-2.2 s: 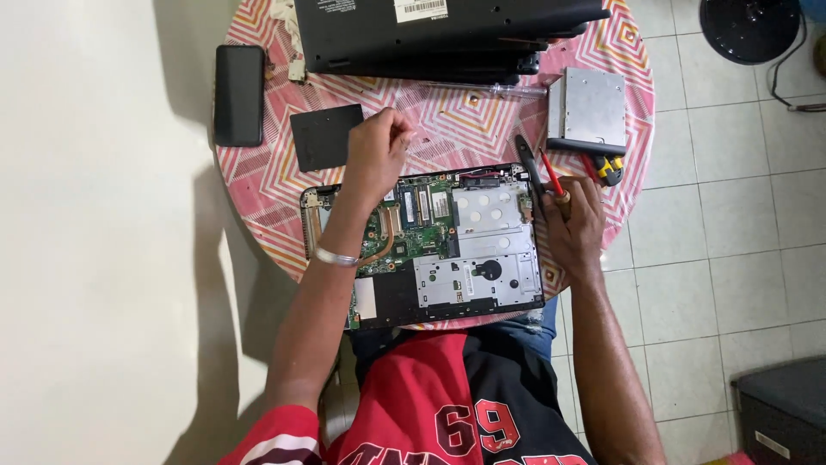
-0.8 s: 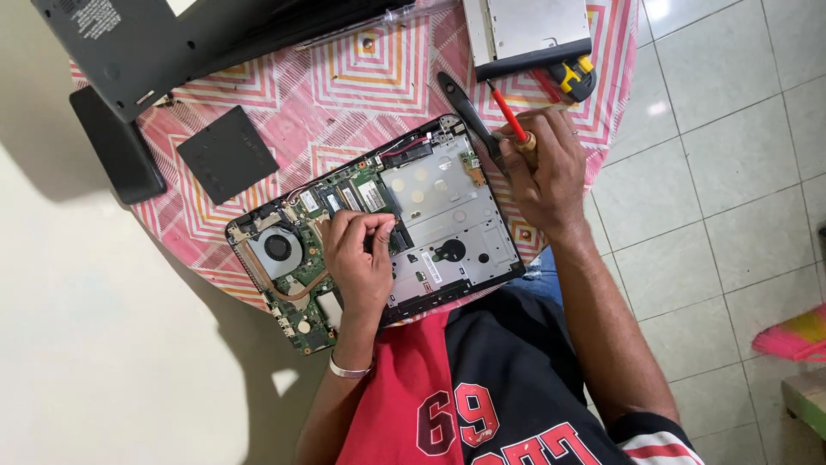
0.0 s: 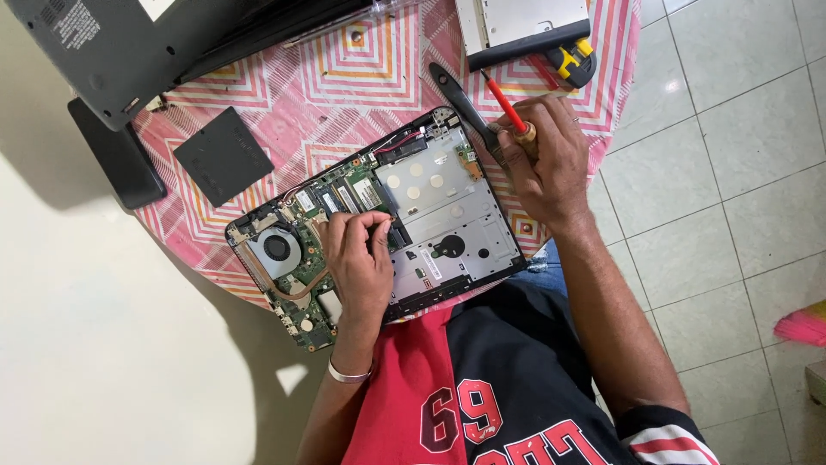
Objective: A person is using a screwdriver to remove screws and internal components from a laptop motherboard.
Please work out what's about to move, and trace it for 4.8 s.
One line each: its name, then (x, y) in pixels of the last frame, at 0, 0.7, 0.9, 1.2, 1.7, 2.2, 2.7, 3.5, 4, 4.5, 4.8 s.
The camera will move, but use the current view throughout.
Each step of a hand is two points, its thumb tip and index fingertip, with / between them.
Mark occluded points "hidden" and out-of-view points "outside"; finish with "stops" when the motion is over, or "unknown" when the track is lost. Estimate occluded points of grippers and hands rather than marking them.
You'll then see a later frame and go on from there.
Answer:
red screwdriver with amber handle: (518, 123) (522, 118) (523, 118) (528, 116) (479, 167) (402, 240) (385, 239) (384, 231) (384, 237) stops
left hand: (385, 216)/(386, 218) (390, 215)/(387, 224) (392, 214)/(388, 221) (388, 216)/(385, 213) (386, 232)/(377, 205) (405, 230)/(391, 202) (409, 223)/(392, 194) (405, 219)/(395, 202) (395, 203)/(393, 205) (394, 206)/(394, 209) (389, 208)/(390, 211)
right hand: (504, 130)/(501, 124) (507, 125)/(504, 120) (509, 125)/(504, 119) (505, 132)/(510, 119) (487, 183)/(486, 137) (408, 247)/(410, 223) (395, 238)/(386, 223) (397, 230)/(388, 217) (394, 239)/(397, 218) (394, 244)/(383, 230) (399, 240)/(387, 228)

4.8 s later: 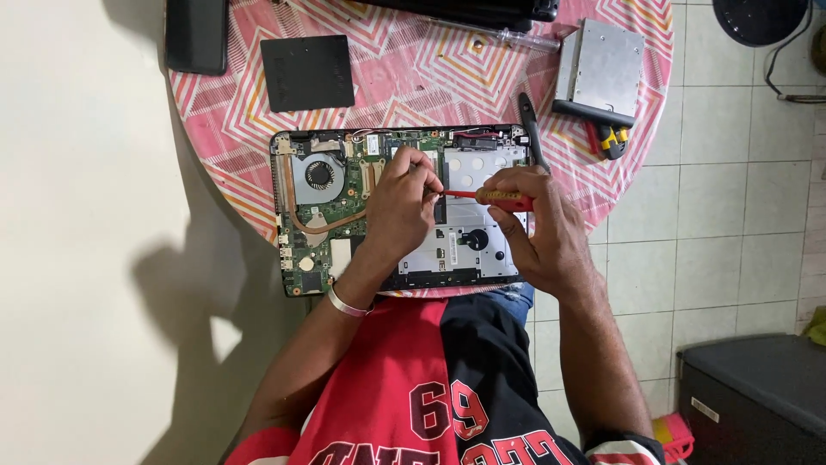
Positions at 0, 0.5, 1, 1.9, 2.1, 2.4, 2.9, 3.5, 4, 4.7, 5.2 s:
red screwdriver with amber handle: (483, 196) (485, 200) (486, 199) (486, 202) (484, 200) (482, 196) (465, 190) (469, 182) (467, 190) (464, 187) (469, 171)
left hand: (435, 195)/(438, 196) (433, 197)/(437, 197) (434, 197)/(434, 199) (436, 197)/(436, 200) (436, 196)/(437, 199) (434, 197)/(436, 199) (452, 193)/(453, 186) (462, 189)/(463, 178) (480, 202)/(495, 173) (477, 209)/(493, 151) (497, 202)/(506, 184)
right hand: (493, 202)/(498, 184) (493, 206)/(497, 189) (499, 206)/(502, 188) (493, 209)/(499, 190) (490, 207)/(493, 189) (475, 197)/(492, 178) (478, 183)/(459, 170) (448, 184)/(465, 172) (453, 183)/(479, 174) (467, 196)/(471, 181) (480, 170)/(493, 183)

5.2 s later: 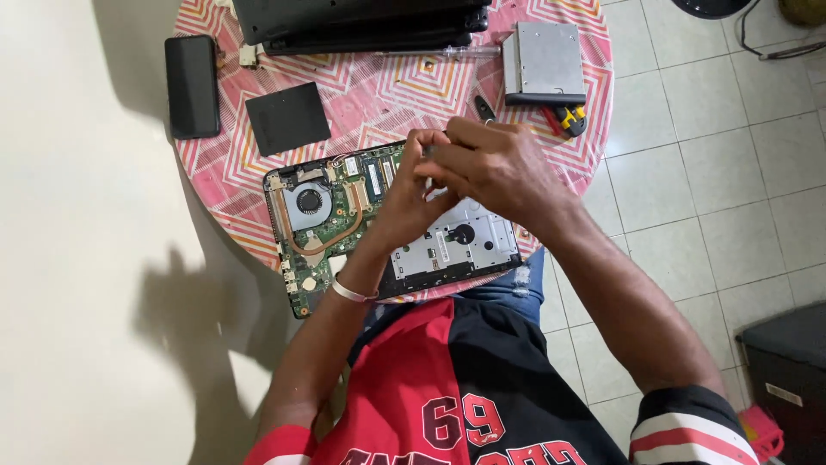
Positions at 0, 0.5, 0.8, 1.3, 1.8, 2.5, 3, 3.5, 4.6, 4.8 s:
red screwdriver with amber handle: (430, 169) (426, 178) (423, 183) (425, 176) (437, 175) (429, 190) (415, 190) (448, 188) (450, 203) (450, 206)
left hand: (465, 192)/(464, 172) (457, 194)/(445, 156) (465, 193)/(448, 155) (437, 202)/(435, 181) (443, 198)/(448, 165) (439, 196)/(442, 188) (442, 192)/(432, 175) (470, 195)/(458, 190) (478, 205)/(477, 202) (478, 204)/(477, 198)
right hand: (437, 165)/(452, 174) (414, 188)/(418, 182) (413, 192)/(423, 187) (422, 188)/(409, 163) (419, 190)/(429, 171) (407, 208)/(412, 187) (412, 214)/(411, 196) (456, 267)/(427, 252) (459, 219)/(419, 197) (463, 213)/(433, 199)

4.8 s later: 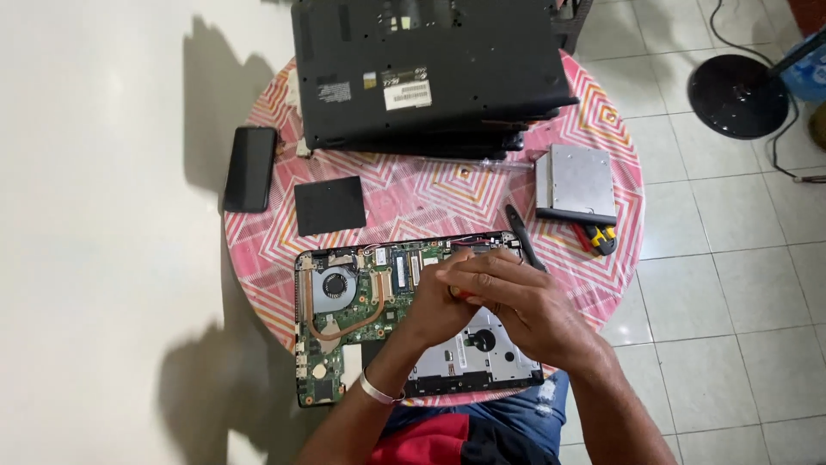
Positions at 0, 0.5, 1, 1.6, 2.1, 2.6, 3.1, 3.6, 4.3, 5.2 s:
red screwdriver with amber handle: (462, 293) (462, 278) (457, 268) (442, 263) (441, 275) (468, 280) (534, 278) (534, 269) stops
left hand: (489, 294)/(488, 288) (479, 284)/(482, 281) (459, 280)/(463, 256) (438, 278)/(449, 262) (444, 278)/(458, 263) (318, 298)/(320, 278) (297, 352)/(298, 341) (266, 290)/(258, 280) (275, 275)/(271, 275) (340, 307)/(336, 307)
right hand: (472, 300)/(446, 286) (458, 292)/(443, 265) (454, 262)/(452, 252) (434, 279)/(424, 242) (430, 277)/(431, 271) (471, 289)/(475, 265) (553, 289)/(565, 283) (555, 276)/(557, 279) stops

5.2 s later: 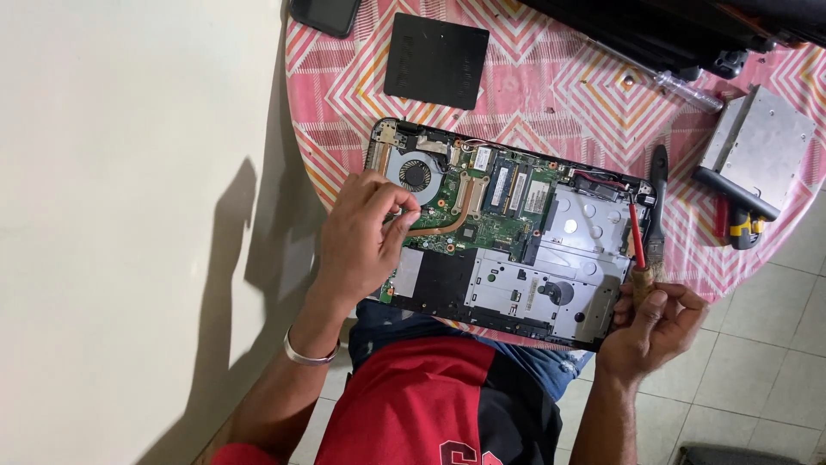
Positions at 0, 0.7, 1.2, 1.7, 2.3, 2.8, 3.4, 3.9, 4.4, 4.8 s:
left hand: (412, 211)/(410, 211) (435, 205)/(441, 205) (438, 211)/(440, 207) (392, 166)/(391, 172) (532, 110)/(530, 108) (572, 112)/(582, 99) (539, 109)/(543, 108) (581, 99)/(579, 104) (468, 125)/(466, 121) (316, 233)/(312, 223)
right hand: (665, 292)/(664, 290) (663, 291)/(661, 290) (661, 292)/(663, 292) (663, 292)/(665, 289) (657, 297)/(665, 282) (657, 299)/(671, 286) (646, 294)/(655, 283) (663, 296)/(673, 284) (657, 282)/(666, 274) (654, 287)/(654, 265)

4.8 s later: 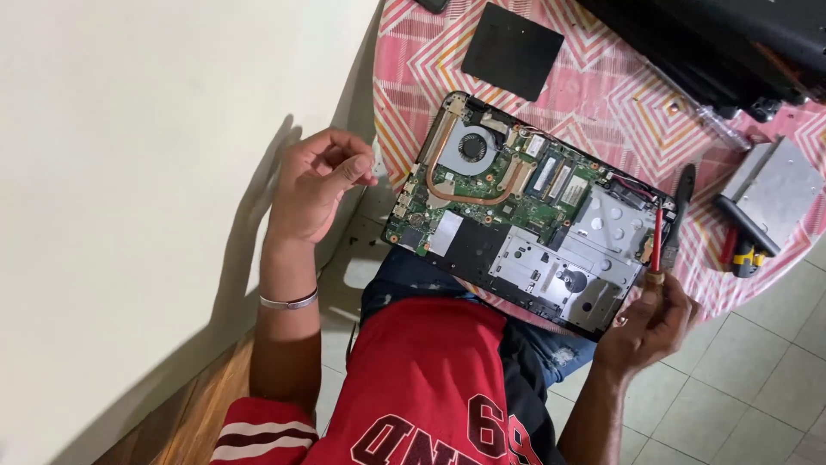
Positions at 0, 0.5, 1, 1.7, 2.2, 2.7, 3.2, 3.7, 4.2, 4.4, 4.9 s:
red screwdriver with amber handle: (654, 269) (570, 252) (455, 253) (423, 254) (485, 227) (460, 238) (447, 240) (453, 238) (581, 232) (596, 237) (596, 238)
left hand: (370, 163)/(367, 154) (400, 224)/(390, 227) (398, 229)/(388, 235) (389, 229)/(379, 231) (364, 238)/(372, 227) (423, 259)/(379, 222) (424, 259)/(389, 228) (412, 251)/(385, 238) (388, 144)/(425, 135) (482, 92)/(506, 82) (581, 102)/(590, 101)
right hand: (657, 292)/(660, 273) (581, 274)/(581, 257) (453, 261)/(463, 241) (435, 260)/(433, 249) (480, 245)/(469, 232) (457, 252)/(462, 241) (444, 247)/(451, 239) (454, 245)/(455, 241) (569, 246)/(564, 240) (576, 251)/(582, 243) (579, 247)/(583, 247)

